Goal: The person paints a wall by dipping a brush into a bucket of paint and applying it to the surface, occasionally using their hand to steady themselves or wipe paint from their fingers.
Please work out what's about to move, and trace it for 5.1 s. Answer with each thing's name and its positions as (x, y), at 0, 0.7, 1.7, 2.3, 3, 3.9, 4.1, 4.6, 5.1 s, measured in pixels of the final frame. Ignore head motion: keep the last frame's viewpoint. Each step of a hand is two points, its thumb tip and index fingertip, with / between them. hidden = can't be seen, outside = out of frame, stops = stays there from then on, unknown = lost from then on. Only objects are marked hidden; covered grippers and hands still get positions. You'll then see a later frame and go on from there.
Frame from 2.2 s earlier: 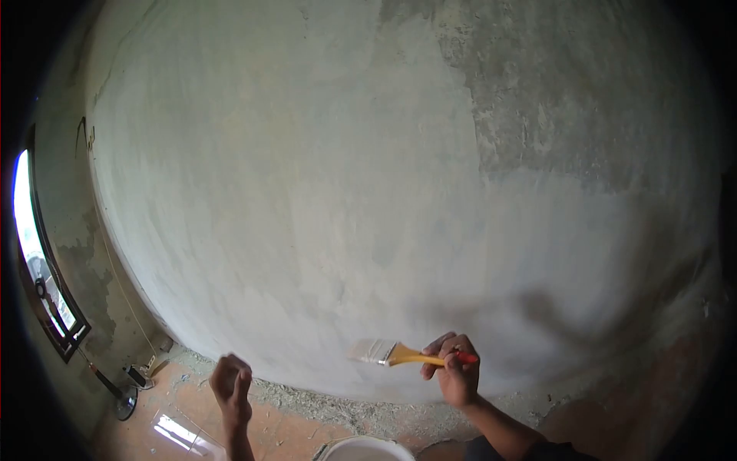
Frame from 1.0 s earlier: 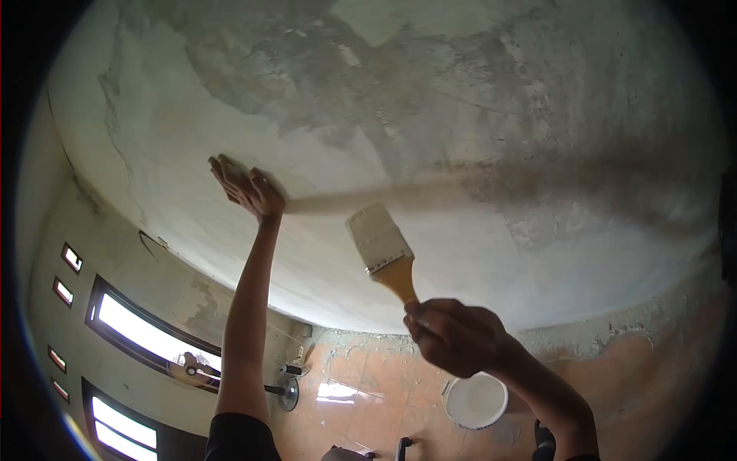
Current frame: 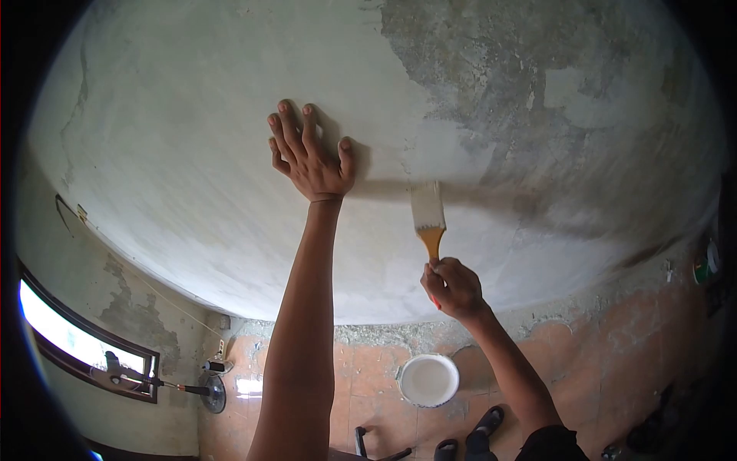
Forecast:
paintbrush with yellow and red handle: (431, 237) (435, 238) (438, 202) (432, 207) (417, 201) (488, 202) (482, 211) (485, 200) (521, 195)
right hand: (432, 269)/(436, 277) (441, 276)/(446, 280) (447, 233)/(459, 237) (454, 232)/(458, 236) (418, 242)/(427, 251) (486, 248)/(489, 246) (477, 253)/(482, 254) (481, 244)/(488, 247) (538, 220)/(543, 228)

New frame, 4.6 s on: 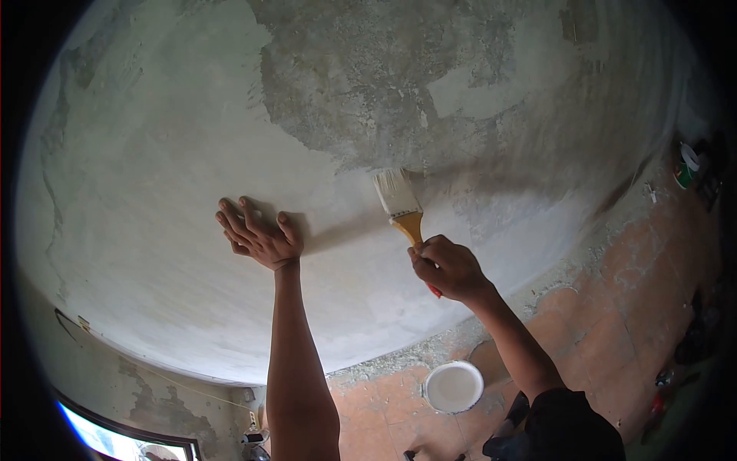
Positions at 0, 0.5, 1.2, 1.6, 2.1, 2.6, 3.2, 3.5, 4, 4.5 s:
paintbrush with yellow and red handle: (409, 225) (437, 210) (451, 258) (438, 237) (458, 238) (432, 239) (432, 219) (453, 230) (447, 248) (479, 394)
right hand: (419, 263)/(424, 265) (459, 226)/(468, 231) (471, 273)/(477, 277) (452, 255)/(458, 259) (461, 268)/(476, 270) (433, 263)/(443, 271) (433, 248)/(443, 253) (451, 254)/(463, 260) (456, 269)/(464, 271) (490, 386)/(489, 391)

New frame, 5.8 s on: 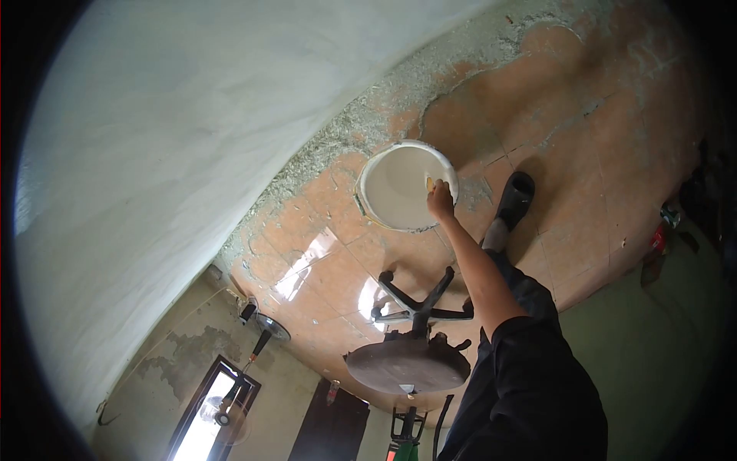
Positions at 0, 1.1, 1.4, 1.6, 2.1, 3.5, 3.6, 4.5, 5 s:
paintbrush with yellow and red handle: (431, 184) (442, 214) (453, 218) (450, 217) (445, 213) hidden hidden hidden hidden
right hand: (432, 190)/(435, 186) (454, 232)/(460, 224) (456, 233)/(463, 229) (456, 231)/(462, 229) (452, 230)/(455, 219) unknown

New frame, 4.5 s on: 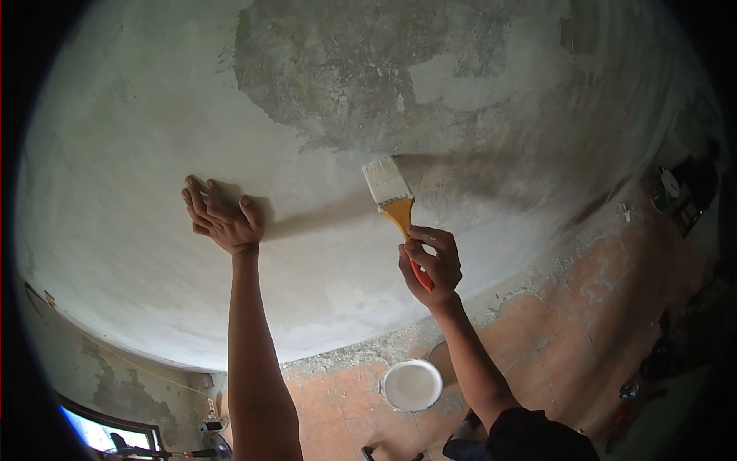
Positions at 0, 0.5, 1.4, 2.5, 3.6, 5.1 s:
paintbrush with yellow and red handle: (398, 212) (406, 235) (373, 219) (409, 250) (428, 254) (453, 241)
left hand: (243, 195)/(209, 180) (243, 193)/(205, 180) (244, 193)/(206, 180) (246, 193)/(205, 181) (246, 190)/(192, 184) (246, 190)/(192, 185)
right hand: (401, 249)/(408, 244) (410, 267)/(415, 265) (379, 255)/(384, 256) (412, 277)/(419, 279) (424, 279)/(433, 280) (471, 254)/(472, 258)

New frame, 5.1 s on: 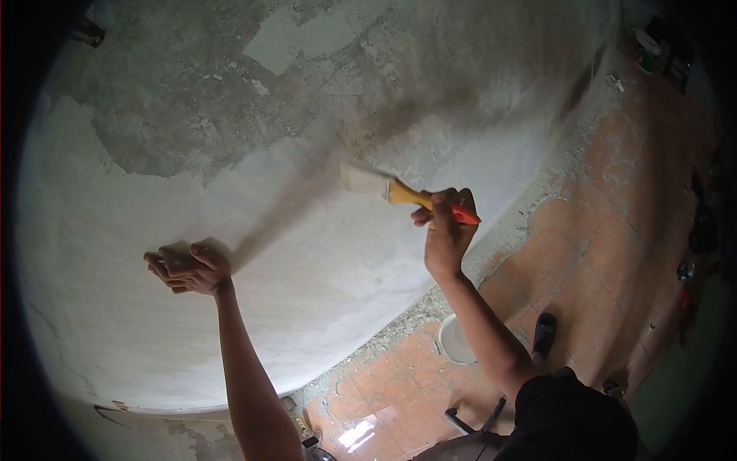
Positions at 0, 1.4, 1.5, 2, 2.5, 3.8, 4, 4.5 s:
paintbrush with yellow and red handle: (402, 192) (365, 192) (379, 208) (324, 183) (343, 234) (402, 226) (399, 207) (419, 218)
right hand: (429, 199)/(434, 202) (393, 208)/(384, 205) (403, 222)/(397, 221) (365, 202)/(358, 201) (372, 250)/(365, 248) (422, 235)/(419, 236) (425, 222)/(420, 222) (441, 227)/(435, 228)

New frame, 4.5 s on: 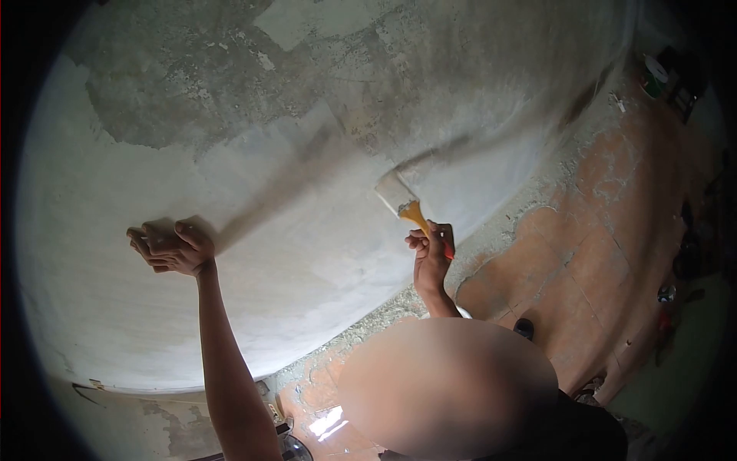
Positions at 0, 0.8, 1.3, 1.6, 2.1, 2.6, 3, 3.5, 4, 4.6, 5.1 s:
paintbrush with yellow and red handle: (412, 213) (387, 183) (373, 150) (380, 188) (462, 288) (474, 298) (517, 299) (395, 196) (399, 192) (410, 199) (420, 202)
left hand: (178, 216)/(135, 236) (177, 220)/(136, 234) (177, 219)/(135, 235) (178, 218)/(136, 235) (178, 217)/(140, 229) (179, 217)/(139, 227) (227, 246)/(193, 257) (496, 393)/(484, 397) (473, 388)/(475, 389) (415, 365)/(416, 361) (404, 365)/(406, 362)
right hand: (434, 225)/(427, 224) (394, 212)/(401, 205) (399, 177)/(398, 177) (397, 207)/(396, 208) (479, 290)/(474, 290) (492, 302)/(488, 302) (531, 294)/(526, 296) (442, 226)/(426, 224) (421, 207)/(422, 209) (425, 207)/(425, 205) (426, 204)/(425, 197)

